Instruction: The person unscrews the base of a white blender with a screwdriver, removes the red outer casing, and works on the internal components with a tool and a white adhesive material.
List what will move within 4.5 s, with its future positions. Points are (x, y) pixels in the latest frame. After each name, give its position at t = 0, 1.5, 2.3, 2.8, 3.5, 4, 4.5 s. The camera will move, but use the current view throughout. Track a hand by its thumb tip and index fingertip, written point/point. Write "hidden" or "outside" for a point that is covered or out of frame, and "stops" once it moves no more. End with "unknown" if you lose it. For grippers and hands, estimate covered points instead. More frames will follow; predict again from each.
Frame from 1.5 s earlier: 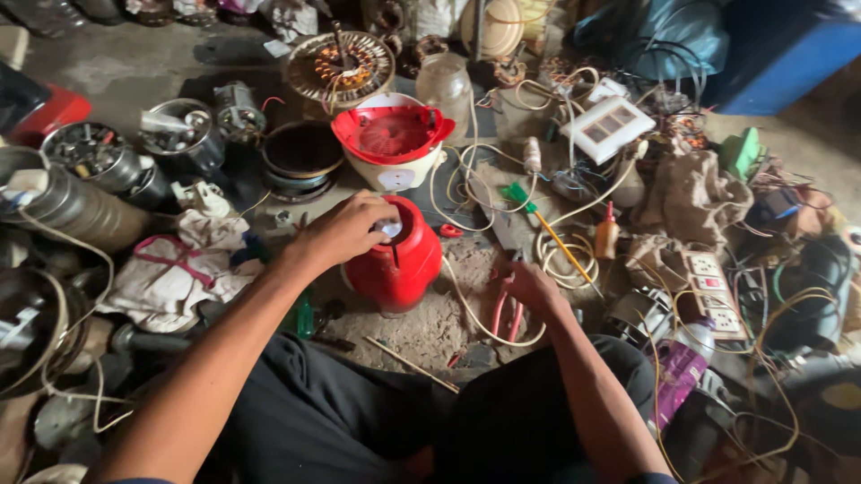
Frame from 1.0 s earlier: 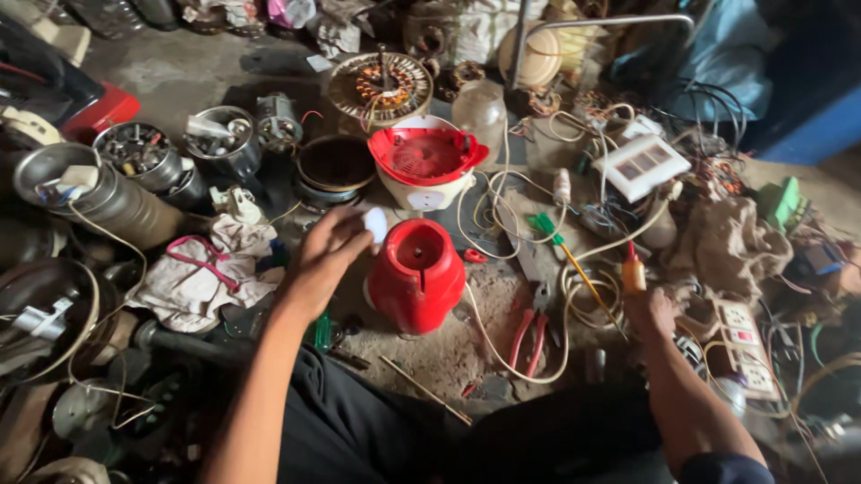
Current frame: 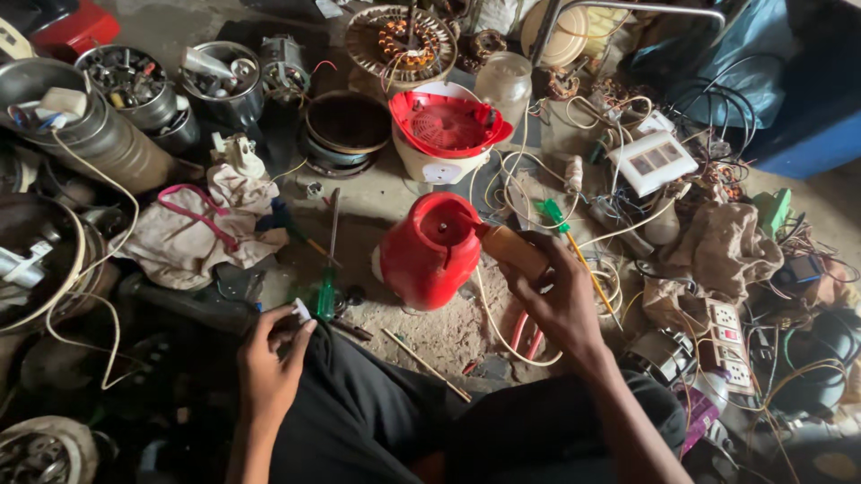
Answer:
white plastic coupler: (301, 311) (307, 309) (307, 309) (310, 307) (420, 216) (440, 208) (432, 215)
orange oil bottle with red nozzle: (513, 250) (483, 241) (478, 238) (543, 209) (610, 262) (630, 261) (625, 261)
left hand: (310, 325)/(298, 310) (317, 325)/(305, 309) (317, 325)/(307, 310) (318, 321)/(306, 305) (406, 226)/(413, 208) (431, 220)/(437, 200) (429, 221)/(433, 210)
right hand: (510, 274)/(520, 234) (480, 258)/(487, 221) (475, 256)/(481, 220) (556, 229)/(554, 203) (592, 259)/(618, 263) (605, 261)/(632, 262) (596, 258)/(634, 266)

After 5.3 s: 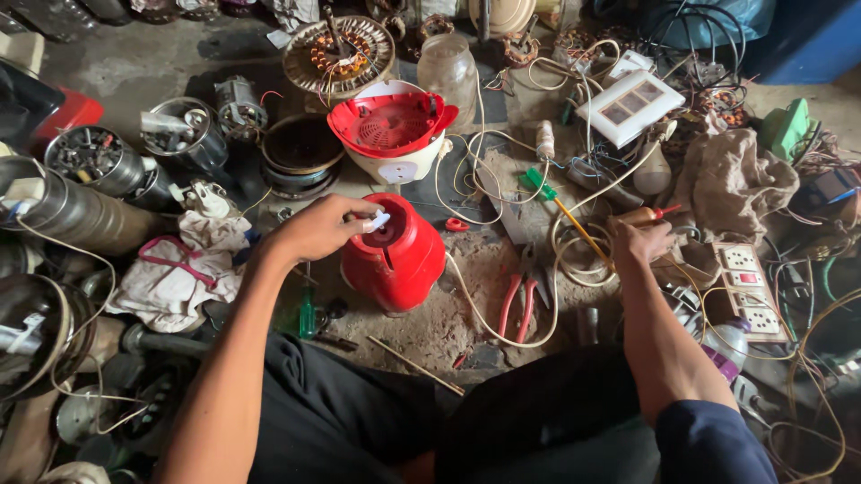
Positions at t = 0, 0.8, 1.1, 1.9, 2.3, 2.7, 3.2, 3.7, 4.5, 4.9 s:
orange oil bottle with red nozzle: (640, 218) (613, 205) (607, 208) stops
red-handled pliers: (521, 297) (521, 297) (521, 297) (521, 297) (505, 308) (482, 207) (284, 162) (277, 153) (289, 157) (295, 157)
left hand: (369, 228)/(380, 210) (371, 223)/(374, 211) (371, 228)/(376, 214) (378, 236)/(383, 225) (381, 235)/(372, 206) (378, 225)/(362, 192) (383, 234)/(366, 199) (377, 225)/(361, 202) (376, 227)/(364, 199) (368, 225)/(359, 194)
right hand: (613, 222)/(659, 222) (606, 211)/(638, 212) (615, 197)/(652, 202) (519, 304)/(514, 282) (530, 314)/(508, 302) (533, 160)/(528, 169) (350, 131)/(345, 149) (363, 128)/(366, 140) (358, 128)/(357, 135) (364, 124)/(360, 132)

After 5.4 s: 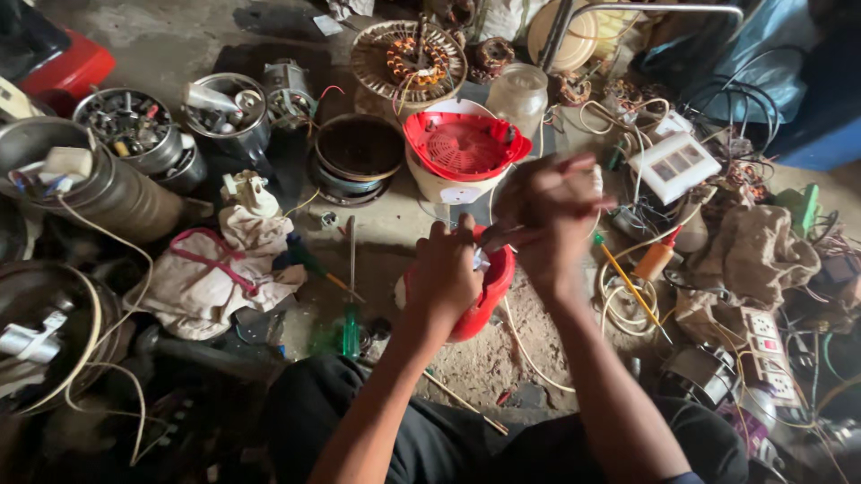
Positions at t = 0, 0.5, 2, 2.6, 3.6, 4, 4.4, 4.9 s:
red-handled pliers: (538, 216) (526, 224) (568, 210) (626, 260) (589, 343) (591, 341) (627, 253) (564, 212)
left hand: (476, 261)/(470, 225) (479, 260)/(470, 217) (502, 304)/(477, 240) (503, 304)/(468, 236) (500, 304)/(477, 236) (505, 304)/(471, 233) (506, 305)/(480, 241) (500, 300)/(475, 238)
right hand: (518, 202)/(519, 195) (529, 199)/(521, 203) (552, 189)/(530, 204) (624, 236)/(598, 252) (584, 317)/(576, 330) (585, 317)/(577, 329) (628, 222)/(606, 231) (557, 185)/(536, 203)

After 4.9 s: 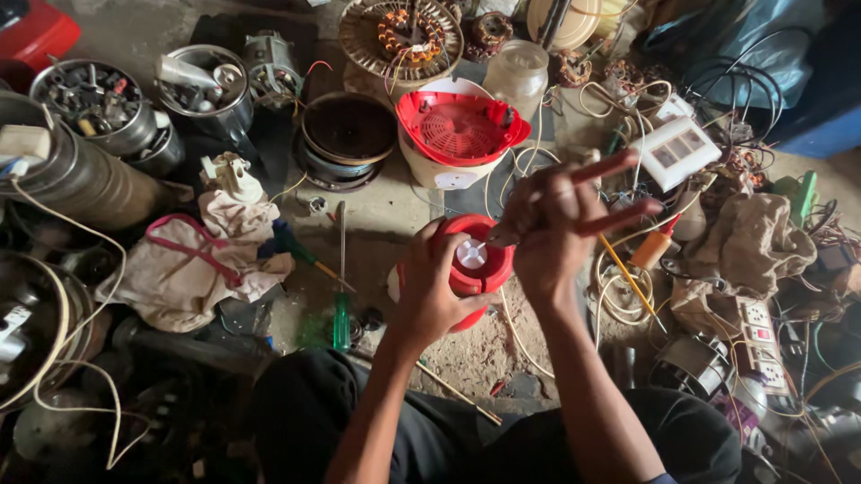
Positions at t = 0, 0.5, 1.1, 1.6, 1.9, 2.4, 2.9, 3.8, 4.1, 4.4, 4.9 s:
red-handled pliers: (568, 210) (570, 232) (557, 223) (600, 303) (553, 299) (528, 305) (531, 307) (532, 308) (529, 310) (533, 309) (527, 313)
left hand: (496, 299)/(469, 234) (497, 302)/(468, 237) (492, 303)/(469, 241) (489, 302)/(461, 239) (490, 299)/(462, 234) (489, 297)/(474, 234) (491, 293)/(467, 245) (497, 297)/(469, 230) (494, 297)/(457, 249) (361, 265)/(356, 243) (374, 279)/(374, 280)
right hand: (561, 180)/(537, 199) (549, 204)/(529, 216) (549, 192)/(535, 206) (581, 294)/(576, 296) (534, 297)/(543, 304) (509, 317)/(535, 295) (524, 309)/(538, 298) (525, 309)/(534, 308) (523, 313)/(532, 310) (522, 313)/(529, 309) (510, 315)/(511, 304)

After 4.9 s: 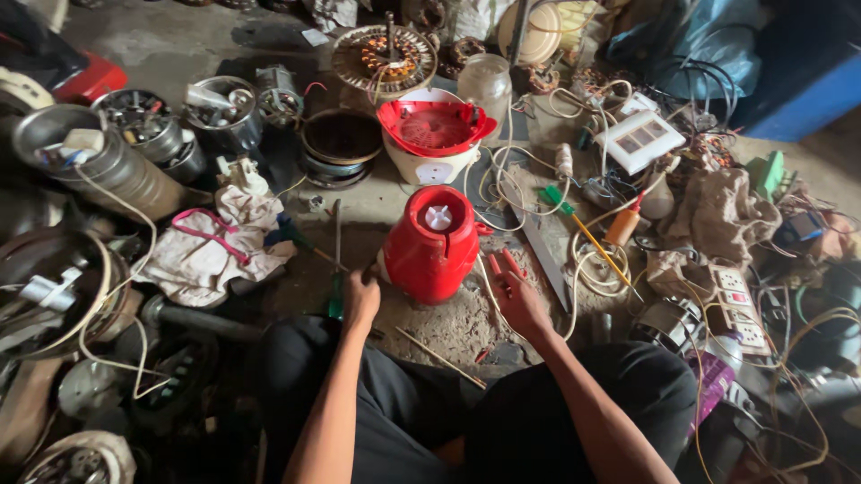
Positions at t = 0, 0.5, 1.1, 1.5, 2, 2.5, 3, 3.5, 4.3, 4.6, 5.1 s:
red blender motor base: (430, 247) (430, 247) (430, 247) (430, 247) (443, 241) (454, 244) stops
white plastic coupler: (439, 216) (439, 216) (439, 216) (439, 216) (473, 210) stops
red-handled pliers: (509, 282) (521, 298) stops
small red control knob: (483, 229) (470, 271) (451, 335) (382, 288) (370, 255) (376, 277) (382, 275) (385, 272) (381, 273) (382, 273) (388, 272)
left hand: (375, 265)/(375, 269) (382, 275)/(377, 275) (442, 334)/(446, 326) (371, 293)/(380, 285) (361, 266)/(369, 256) (373, 280)/(361, 269) (372, 279)/(370, 268) (378, 282)/(365, 266) (374, 277)/(371, 266) (376, 282)/(367, 264) (381, 280)/(378, 269)
right hand: (495, 287)/(497, 280) (487, 245)/(483, 225) (455, 349)/(459, 338) (432, 285)/(466, 243) (453, 244)/(487, 175) (465, 239)/(491, 174) stops

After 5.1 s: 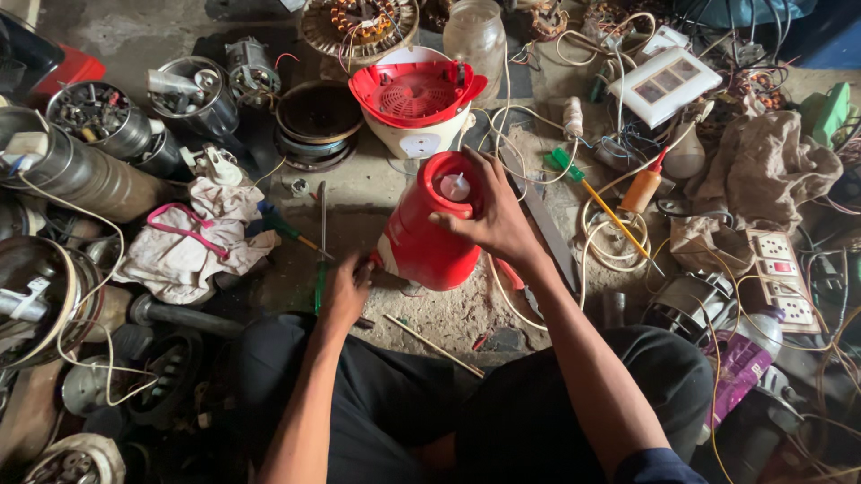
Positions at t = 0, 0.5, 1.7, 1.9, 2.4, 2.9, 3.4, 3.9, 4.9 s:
red blender motor base: (433, 225) (428, 229) (421, 232) (420, 232) (421, 232) (424, 232) (423, 233) (429, 235) (411, 241)
white plastic coupler: (455, 187) (443, 195) (436, 198) (433, 199) (435, 199) (436, 197) (435, 200) (434, 204) (416, 210)
left hand: (370, 266)/(368, 255) (375, 268)/(375, 258) (368, 256)/(377, 270) (364, 256)/(375, 266) (371, 265)/(377, 258) (370, 269)/(373, 260) (369, 268)/(371, 262) (344, 273)/(345, 270) (346, 274)/(378, 295)
right hand: (433, 222)/(466, 145) (420, 234)/(449, 154) (412, 240)/(440, 159) (410, 240)/(441, 158) (412, 239)/(441, 159) (410, 238)/(440, 157) (411, 240)/(439, 160) (533, 218)/(536, 204) (459, 238)/(431, 283)

